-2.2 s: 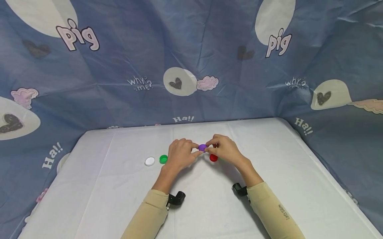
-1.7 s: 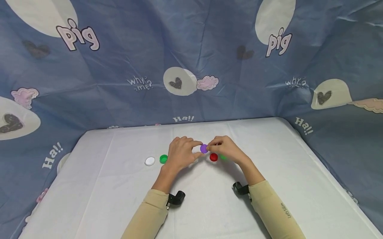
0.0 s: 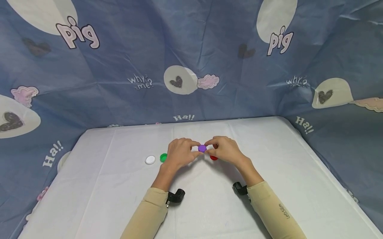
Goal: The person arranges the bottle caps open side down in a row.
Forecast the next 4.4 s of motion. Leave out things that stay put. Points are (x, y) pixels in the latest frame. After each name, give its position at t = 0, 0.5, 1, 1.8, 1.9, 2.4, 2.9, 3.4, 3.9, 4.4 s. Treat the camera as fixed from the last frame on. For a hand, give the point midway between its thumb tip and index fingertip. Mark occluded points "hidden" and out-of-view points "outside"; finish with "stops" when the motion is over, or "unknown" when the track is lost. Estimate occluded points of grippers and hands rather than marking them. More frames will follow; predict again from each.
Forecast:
purple bottle cap: (202, 148) (204, 151) (204, 155) stops
white bottle cap: hidden hidden hidden hidden hidden (193, 156) (193, 156) (193, 155) (194, 152) (194, 148)
left hand: (198, 150) (199, 153) (200, 155) (198, 154) (198, 154) (190, 153) (187, 157) (188, 155) (188, 152) (187, 148)
right hand: (201, 149) (201, 153) (202, 156) (202, 154) (202, 154) (194, 154) (191, 157) (192, 155) (191, 152) (192, 150)

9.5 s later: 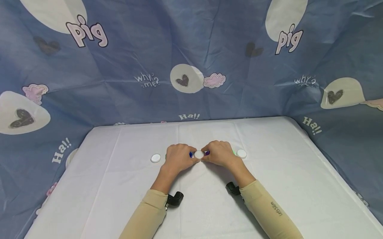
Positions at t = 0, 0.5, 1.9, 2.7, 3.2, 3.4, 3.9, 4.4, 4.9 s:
dark blue bottle cap: (191, 155) (191, 155) (186, 154) (186, 149) (188, 148) (188, 146) stops
left hand: (193, 155) (193, 155) (184, 156) (184, 150) (185, 148) (185, 146) stops
right hand: (197, 155) (197, 155) (185, 155) (185, 149) (186, 149) (187, 147) (187, 146) stops

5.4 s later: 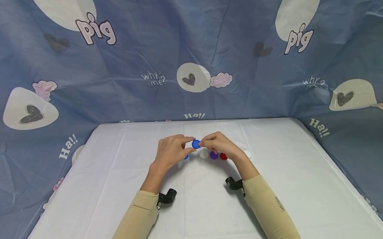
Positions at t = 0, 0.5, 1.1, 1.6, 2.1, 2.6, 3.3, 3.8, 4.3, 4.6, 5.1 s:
dark blue bottle cap: (196, 144) (195, 144) (193, 143) (194, 145) (193, 148) (194, 151) (195, 153) stops
left hand: (192, 144) (191, 144) (189, 144) (189, 146) (189, 149) (189, 151) (190, 154) (189, 154) (183, 152) (179, 153) (180, 154)
right hand: (197, 145) (195, 145) (191, 145) (191, 147) (191, 148) (191, 151) (192, 154) (192, 154) (187, 152) (182, 153) (182, 155)

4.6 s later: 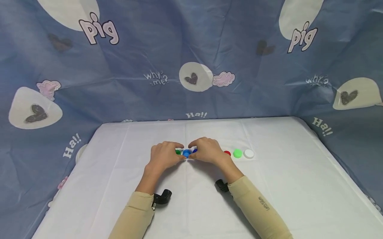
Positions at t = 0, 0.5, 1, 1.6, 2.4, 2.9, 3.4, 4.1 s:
light blue bottle cap: (187, 153) (187, 153) (187, 150) (188, 148) (188, 147) stops
left hand: (181, 153) (182, 153) (182, 151) (183, 149) (184, 147) (183, 146) (182, 146) (185, 145)
right hand: (185, 152) (184, 154) (184, 151) (184, 148) (186, 148) (185, 146) (186, 145) (189, 145)

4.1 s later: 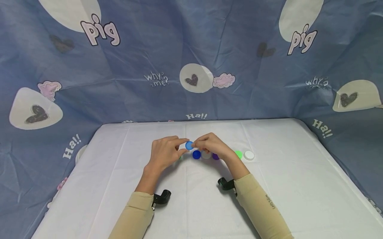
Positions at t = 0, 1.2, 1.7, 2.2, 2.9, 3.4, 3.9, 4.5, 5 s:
light blue bottle cap: (189, 145) (187, 146) (187, 148) (186, 151) stops
left hand: (185, 146) (183, 147) (182, 149) (182, 151) (182, 155) (182, 154) (181, 153) (173, 153) (172, 155)
right hand: (189, 146) (186, 147) (184, 149) (184, 152) (185, 155) (185, 155) (184, 152) (177, 154) (174, 156)

